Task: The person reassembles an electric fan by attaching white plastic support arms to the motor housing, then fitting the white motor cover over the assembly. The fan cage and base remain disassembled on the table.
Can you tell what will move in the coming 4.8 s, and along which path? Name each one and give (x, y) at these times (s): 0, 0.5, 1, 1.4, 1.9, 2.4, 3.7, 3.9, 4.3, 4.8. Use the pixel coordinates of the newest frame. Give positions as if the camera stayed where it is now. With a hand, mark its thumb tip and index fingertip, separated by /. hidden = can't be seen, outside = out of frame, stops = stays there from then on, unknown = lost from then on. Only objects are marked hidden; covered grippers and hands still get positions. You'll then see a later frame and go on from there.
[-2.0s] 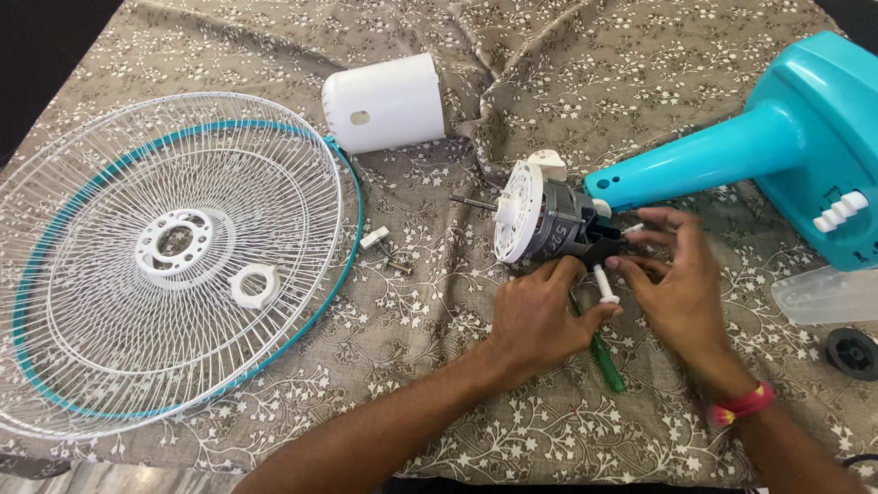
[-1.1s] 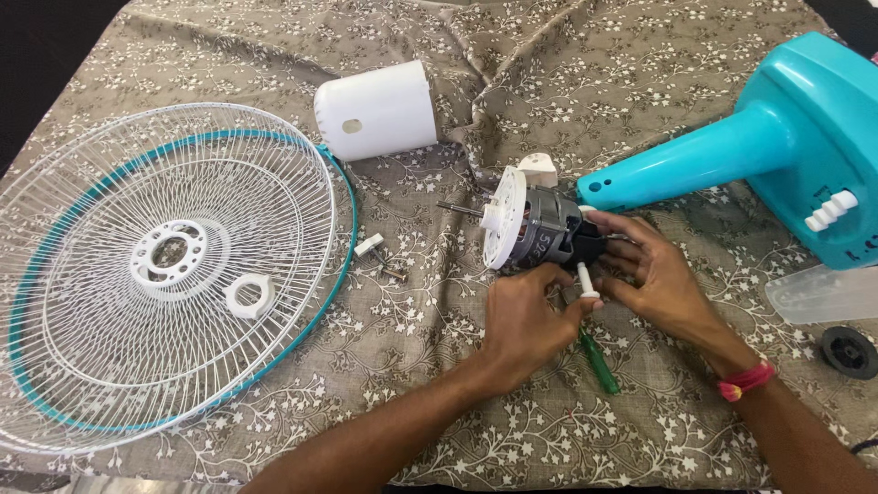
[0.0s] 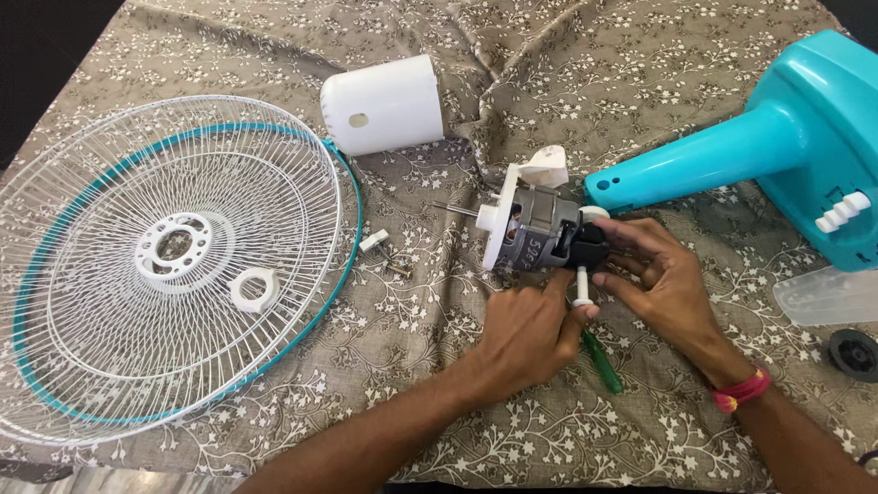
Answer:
fan motor assembly with white plate: (539, 226) (531, 233) (529, 231) (528, 229) (526, 231) (526, 232) (528, 233) (527, 235) (519, 238) (516, 239)
left hand: (595, 306)/(574, 287) (581, 302)/(569, 294) (584, 323)/(587, 244) (577, 317)/(572, 235) (574, 317)/(567, 238) (564, 325)/(562, 245) (558, 321)/(560, 247) (548, 327)/(567, 251) (530, 332)/(557, 277) (528, 319)/(552, 279)
right hand: (596, 280)/(593, 225) (595, 289)/(585, 227) (613, 299)/(588, 221) (589, 296)/(598, 243) (598, 294)/(594, 257) (591, 278)/(596, 262) (588, 283)/(598, 276) (579, 304)/(599, 273) (580, 322)/(602, 270) (572, 332)/(599, 272)

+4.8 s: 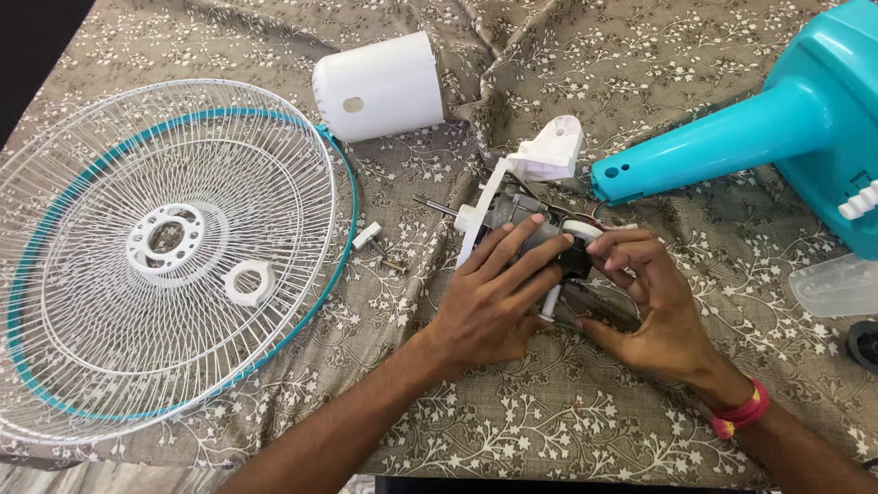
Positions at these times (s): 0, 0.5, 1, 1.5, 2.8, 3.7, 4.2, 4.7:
fan motor assembly with white plate: (519, 228) (515, 229) (516, 227) (508, 226) (513, 221) (503, 216) (494, 211) (494, 205)
left hand: (531, 311)/(556, 270) (521, 313)/(576, 242) (529, 317)/(567, 234) (548, 317)/(554, 229) (548, 319)/(553, 257) (532, 263)/(538, 234) (519, 248)/(527, 224) (521, 250)/(534, 201)
right hand: (577, 325)/(607, 264) (568, 338)/(596, 264) (570, 332)/(604, 259) (594, 287)/(629, 234) (579, 264)/(581, 244) (564, 295)/(585, 245) (553, 298)/(570, 241) (572, 280)/(582, 227)

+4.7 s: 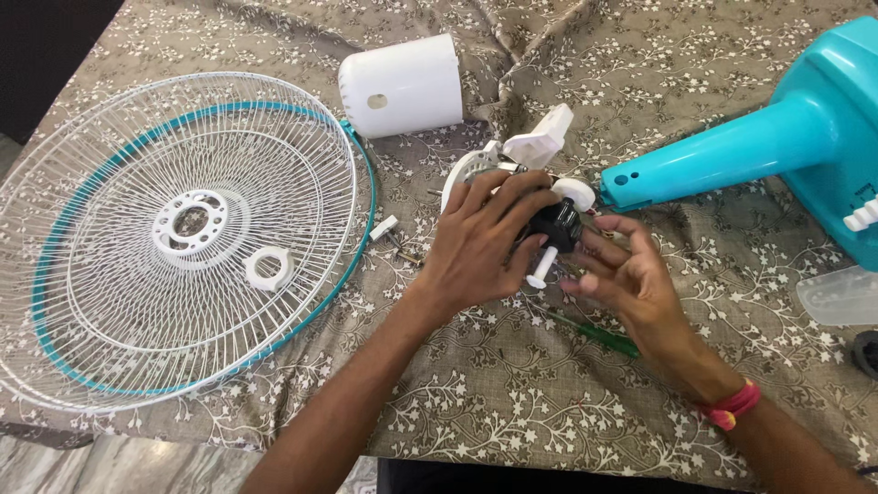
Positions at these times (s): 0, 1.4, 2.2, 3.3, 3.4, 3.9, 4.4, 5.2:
fan motor assembly with white plate: (510, 200) (523, 215) (522, 218) (542, 207) (541, 206) (538, 207) (538, 207) (542, 200)
left hand: (535, 245)/(550, 197) (548, 259)/(561, 213) (557, 255)/(565, 214) (514, 214)/(512, 178) (476, 200)/(474, 170) (401, 228)/(415, 240) (408, 246)/(414, 256) (567, 261)/(572, 255)
right hand: (583, 276)/(594, 226) (558, 280)/(572, 251) (562, 264)/(574, 239) (589, 231)/(592, 236) (588, 232)/(595, 235) (592, 236)/(597, 235) (593, 237)/(598, 238) (581, 279)/(597, 266)

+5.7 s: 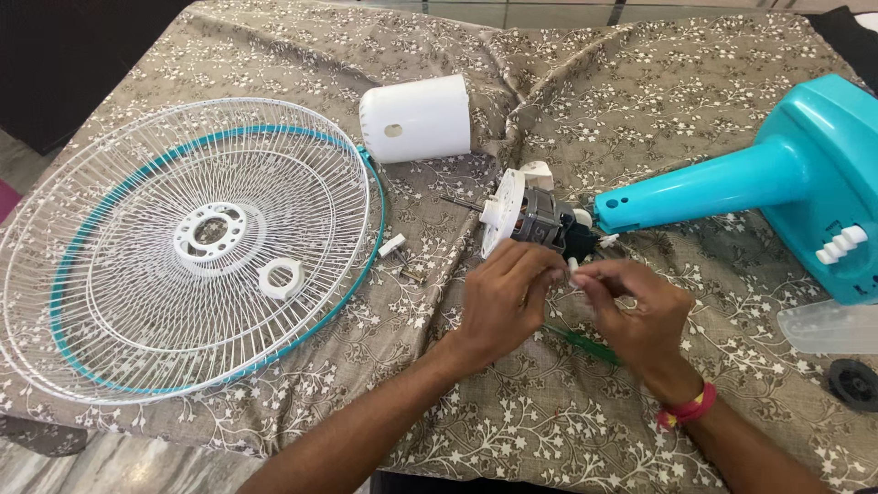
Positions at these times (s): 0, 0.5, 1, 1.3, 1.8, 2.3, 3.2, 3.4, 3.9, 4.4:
small metal screw: (572, 274) (601, 245) (594, 244) (593, 244) (592, 238) (595, 242) (593, 235) (594, 237) (592, 240) (601, 237)
left hand: (552, 269)/(556, 266) (532, 268)/(513, 197) (527, 272)/(536, 205) (528, 270)/(537, 204) (527, 268)/(537, 204) (526, 267)/(538, 203) (542, 274)/(532, 204) (541, 274)/(532, 205) (549, 269)/(533, 212) (563, 257)/(539, 214)
right hand: (582, 275)/(586, 267) (601, 253)/(607, 247) (595, 252)/(605, 245) (596, 252)/(606, 248) (592, 243)/(607, 241) (595, 251)/(603, 236) (598, 243)/(599, 233) (600, 240)/(616, 232) (596, 249)/(601, 241) (579, 351)/(592, 332)

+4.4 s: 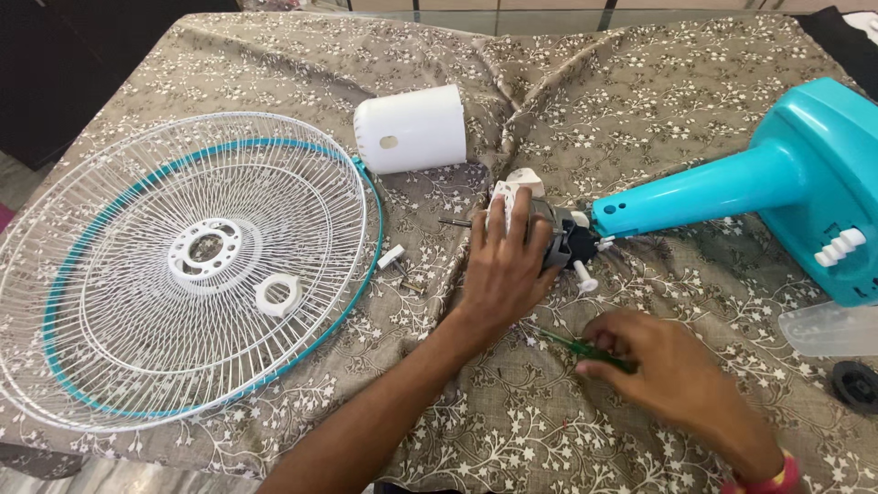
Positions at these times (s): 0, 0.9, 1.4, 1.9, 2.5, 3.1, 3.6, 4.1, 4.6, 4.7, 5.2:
green-handled screwdriver: (583, 350) (639, 272) (639, 275) (635, 269) (629, 268) stops
left hand: (562, 265)/(536, 223) (561, 258)/(543, 213) (563, 259)/(543, 213) (557, 251)/(541, 210) (558, 249)/(539, 212) (557, 249)/(539, 212) (556, 252)/(539, 213) (555, 251)/(538, 213) (558, 249)/(536, 213) (558, 250)/(537, 213) (546, 248)/(533, 212)
right hand: (581, 360)/(593, 339) (638, 279)/(650, 271) (633, 280)/(646, 275) (633, 266)/(642, 275) (620, 265)/(628, 265) (617, 269)/(631, 258) (625, 252)/(615, 269) (612, 263)/(624, 255) (612, 261)/(622, 265) (615, 259)/(622, 265) (628, 257)/(602, 261)

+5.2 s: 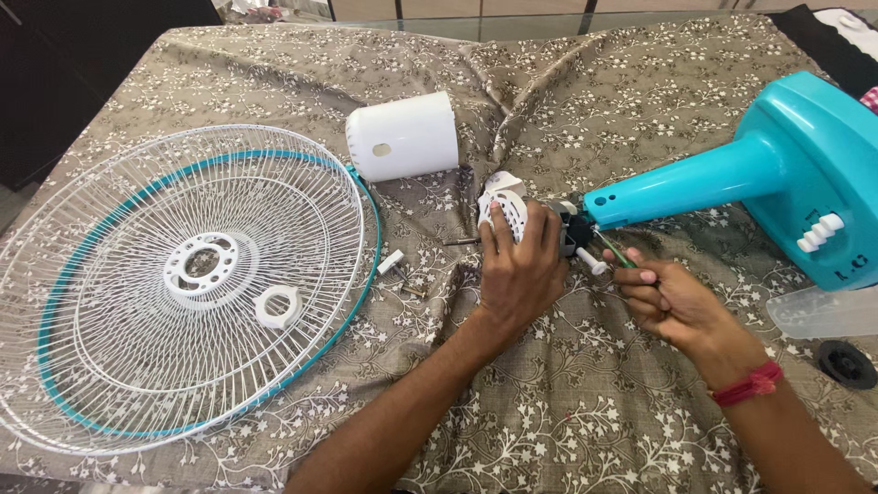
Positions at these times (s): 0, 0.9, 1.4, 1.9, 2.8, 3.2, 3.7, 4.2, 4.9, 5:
fan motor assembly with white plate: (535, 228) (532, 234) (518, 239) (525, 236) (526, 237) (530, 240) (536, 235) (511, 221) (505, 236) (506, 237)
green-handled screwdriver: (631, 266) (582, 351) (590, 357) stops
left hand: (552, 246)/(539, 210) (526, 267)/(533, 193) (511, 271)/(515, 229) (547, 287)/(514, 206) (516, 238)/(546, 218) (509, 247)/(546, 217) (556, 261)/(526, 196) (535, 245)/(490, 200) (503, 217)/(509, 234) (499, 213)/(509, 233)
right hand: (632, 251)/(607, 257) (574, 338)/(582, 316) (589, 273)/(594, 256) (627, 240)/(625, 200) (638, 229)/(627, 179) (660, 217)/(644, 177) (641, 227)/(630, 181) (656, 212)/(652, 166) (665, 206)/(645, 165) (664, 206)/(641, 166)

